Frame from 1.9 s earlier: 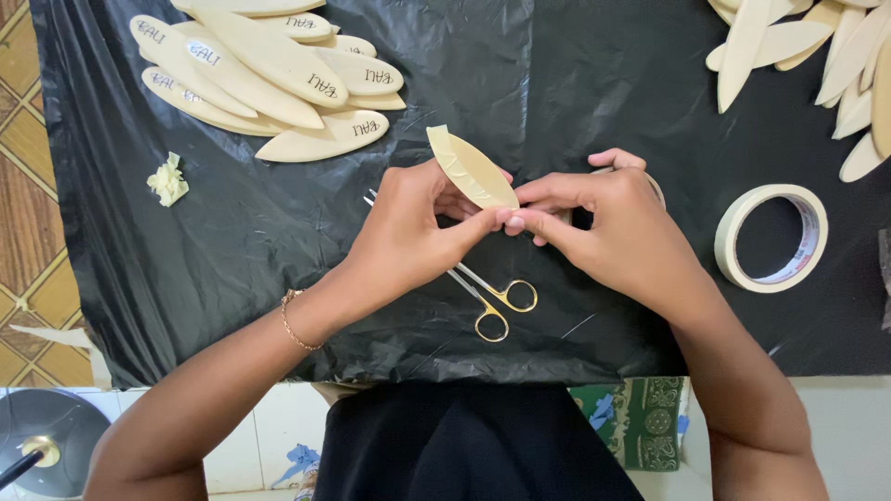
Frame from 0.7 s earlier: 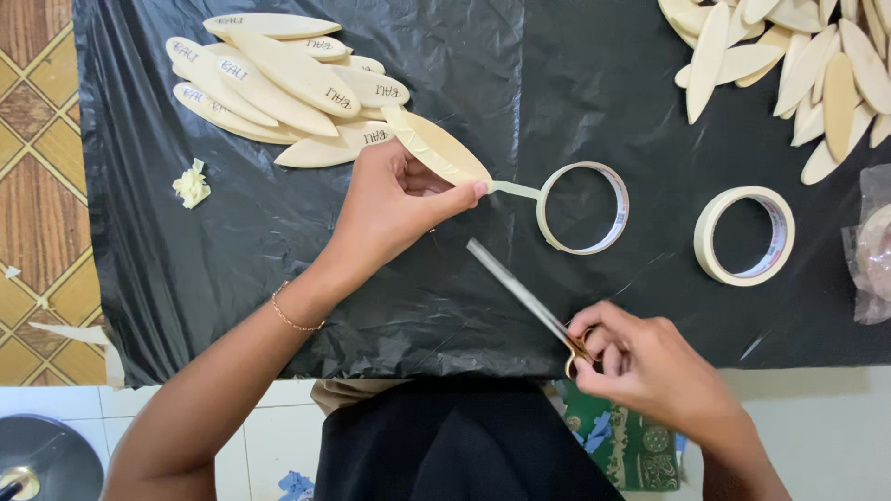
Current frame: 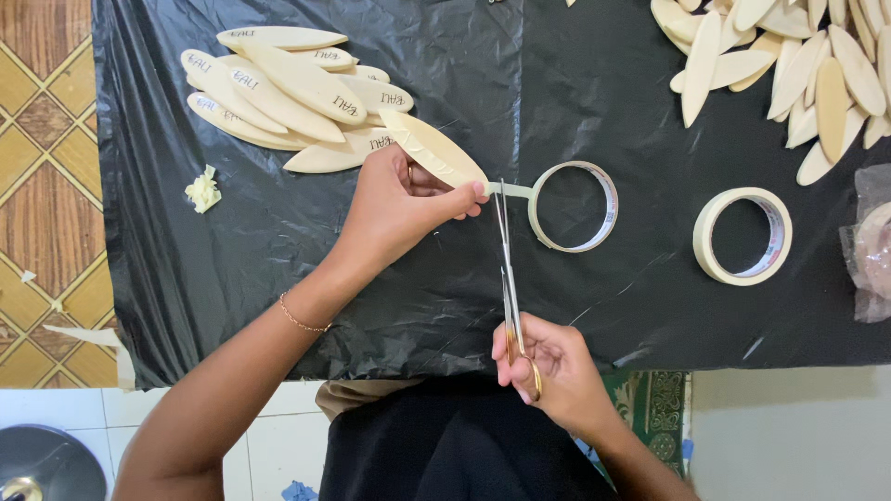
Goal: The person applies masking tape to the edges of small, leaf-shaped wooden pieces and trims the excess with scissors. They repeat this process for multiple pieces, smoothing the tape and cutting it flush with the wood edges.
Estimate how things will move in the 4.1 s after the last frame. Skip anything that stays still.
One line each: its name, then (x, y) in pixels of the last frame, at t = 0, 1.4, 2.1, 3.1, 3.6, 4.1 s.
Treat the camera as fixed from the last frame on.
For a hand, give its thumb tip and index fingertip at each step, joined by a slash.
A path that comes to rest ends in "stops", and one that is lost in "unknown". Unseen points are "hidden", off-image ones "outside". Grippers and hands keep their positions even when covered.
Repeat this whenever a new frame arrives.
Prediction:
leaf-shaped wooden piece: (436, 150) (436, 142) (432, 141) (504, 222) (484, 215) (436, 188)
thin masking tape roll: (572, 206) (572, 206) (572, 206) (564, 220) (542, 234) (542, 241)
gold-handled scissors: (511, 292) (639, 198) (614, 171) stops
left hand: (480, 190)/(472, 183) (472, 168)/(472, 177) (451, 147)/(455, 154) (522, 239)/(534, 217) (503, 223)/(508, 211) (483, 205)/(496, 192)
right hand: (514, 374)/(497, 359) (626, 261)/(654, 248) (523, 228)/(513, 205) (530, 187)/(528, 162) (533, 199)/(538, 180) (516, 210)/(525, 194)

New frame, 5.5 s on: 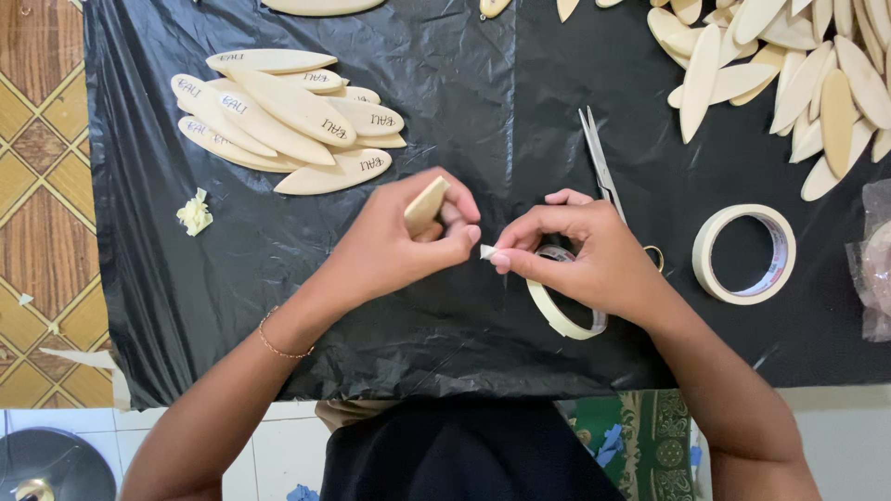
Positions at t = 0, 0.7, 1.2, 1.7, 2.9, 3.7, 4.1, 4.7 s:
leaf-shaped wooden piece: (425, 206) (437, 212) (452, 217) (502, 232) (510, 244) (503, 234) stops
thin masking tape roll: (567, 292) (579, 294) (592, 294) (574, 288) (574, 294) (569, 313) (578, 304) (577, 315)
left hand: (472, 236)/(481, 215) (476, 239)/(476, 205) (468, 191)/(476, 195) (485, 207)/(508, 181) (503, 232)/(520, 213) (502, 234)/(510, 220) (502, 238)/(511, 221) (510, 242)/(517, 229)
right hand: (499, 259)/(499, 253) (506, 264)/(499, 263) (524, 252)/(517, 250) (510, 231)/(505, 226) (513, 234)/(511, 228) (515, 244)/(540, 218) (514, 240)/(515, 216) (512, 246)/(524, 226)

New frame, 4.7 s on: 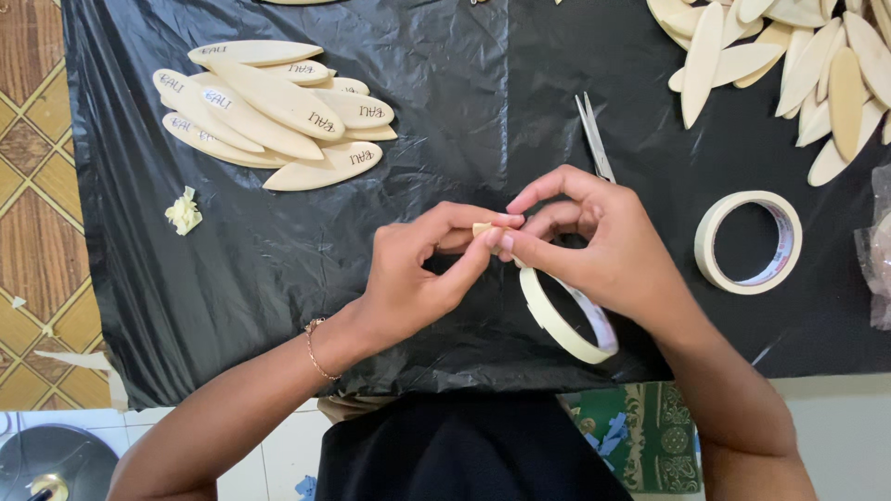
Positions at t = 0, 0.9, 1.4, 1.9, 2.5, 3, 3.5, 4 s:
leaf-shaped wooden piece: (490, 234) (439, 163) (449, 173) (468, 192) (475, 198) stops
thin masking tape roll: (568, 310) (485, 189) (528, 211) (548, 227) (560, 228) (563, 229) (557, 238) (547, 256)
left hand: (497, 237)/(505, 223) (404, 149)/(411, 141) (429, 160)/(403, 127) (451, 185)/(436, 151) (460, 189)/(445, 153) (461, 188)/(443, 152) (465, 192)/(451, 154) (473, 200)/(450, 154)
right hand: (500, 240)/(513, 219) (481, 238)/(496, 233) (547, 248)/(517, 210) (540, 234)/(494, 199) (538, 237)/(493, 200) (536, 240)/(496, 203) (537, 244)/(498, 205) (529, 250)/(488, 202)

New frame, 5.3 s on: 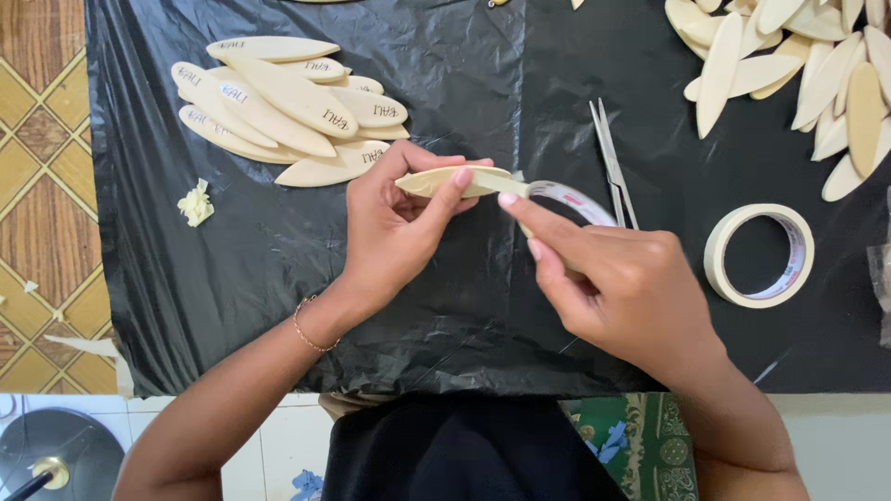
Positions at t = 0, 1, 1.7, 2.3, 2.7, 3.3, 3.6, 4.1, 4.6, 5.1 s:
leaf-shaped wooden piece: (454, 181) (457, 187) (454, 187) (452, 190) (448, 191) (472, 217) (464, 223) (460, 229) (454, 239) (432, 258)
thin masking tape roll: (571, 218) (588, 216) (590, 216) (588, 216) (585, 198) (592, 174) (584, 159) (548, 153) (548, 153) (505, 157)
gold-handled scissors: (618, 189) (618, 189) (618, 189) (618, 189) (618, 189) (618, 189) (618, 189) (618, 189) (631, 258) (583, 312)
left hand: (466, 172)/(456, 181) (467, 179)/(459, 185) (463, 177)/(455, 182) (465, 176)/(466, 171) (466, 180)/(449, 136) (476, 220)/(482, 181) (468, 220)/(481, 201) (468, 224)/(477, 203) (478, 218)/(472, 224) (469, 222)/(454, 231)
right hand: (545, 242)/(510, 207) (549, 234)/(515, 190) (546, 235)/(514, 189) (540, 238)/(509, 191) (537, 230)/(507, 187) (552, 206)/(548, 168) (552, 196)/(573, 203) (606, 275)/(650, 230) (641, 333)/(642, 320) (608, 407)/(605, 387)

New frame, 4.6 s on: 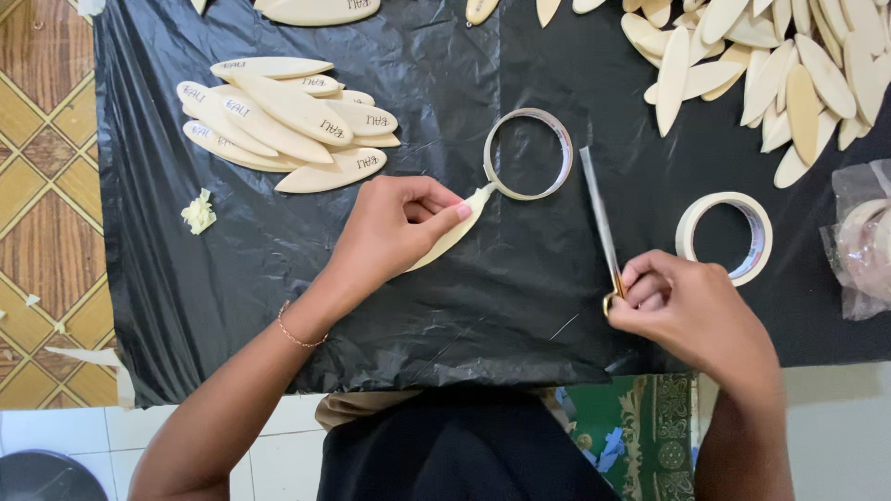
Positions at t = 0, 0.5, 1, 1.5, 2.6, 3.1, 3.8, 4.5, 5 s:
leaf-shaped wooden piece: (447, 232) (427, 251) (413, 255) (404, 259) (428, 214) (497, 211) (486, 224) (495, 230) (437, 184)
thin masking tape roll: (528, 153) (490, 156) (481, 166) (481, 166) (577, 102) (577, 88) stops
gold-handled scissors: (608, 244) (569, 290) (514, 274) (515, 277) (621, 107) (598, 134) (591, 146) (576, 142) (532, 178)
left hand: (469, 212)/(463, 218) (460, 215)/(446, 225) (432, 224)/(431, 227) (428, 230)/(427, 232) (425, 168)/(406, 125) (485, 235)/(483, 159) (481, 223)/(481, 192) (496, 226)/(501, 165) (433, 169)/(433, 152)
right hand: (623, 313)/(623, 302) (597, 376)/(593, 363) (534, 334)/(540, 330) (544, 324)/(553, 333) (575, 130)/(609, 151) (498, 234)/(543, 231) (491, 252)/(530, 247) (499, 245)/(538, 232) (509, 295)/(515, 250)

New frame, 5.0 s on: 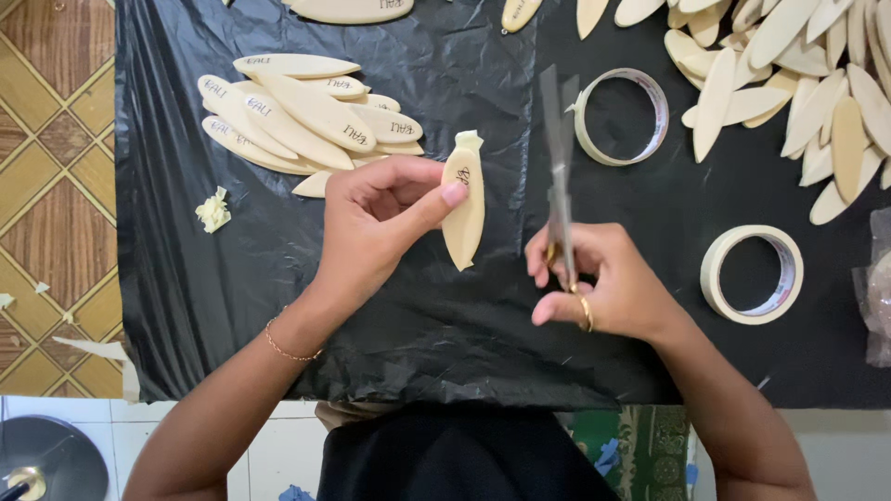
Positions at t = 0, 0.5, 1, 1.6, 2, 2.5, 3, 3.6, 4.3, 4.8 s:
leaf-shaped wooden piece: (462, 205) (472, 217) (468, 218) (456, 217) (463, 224) (457, 227) (446, 213) (446, 219) (453, 230) (458, 230)
gold-handled scissors: (561, 202) (516, 237) (517, 232) (544, 219) (524, 236) (528, 233) (536, 234) (538, 241) (549, 253) (549, 235)
left hand: (460, 189)/(460, 170) (468, 197)/(467, 184) (467, 197)/(466, 184) (469, 199)/(466, 184) (480, 205)/(484, 192) (476, 209)/(480, 193) (470, 211)/(477, 195) (473, 218)/(479, 201) (483, 236)/(491, 222) (485, 229)/(487, 232)
right hand: (527, 323)/(535, 274) (506, 336)/(528, 296) (506, 315)/(541, 300) (525, 325)/(546, 282) (518, 335)/(535, 289) (515, 319)/(548, 296) (530, 333)/(548, 287) (534, 323)/(562, 298) (557, 352)/(570, 304) (552, 324)/(610, 298)

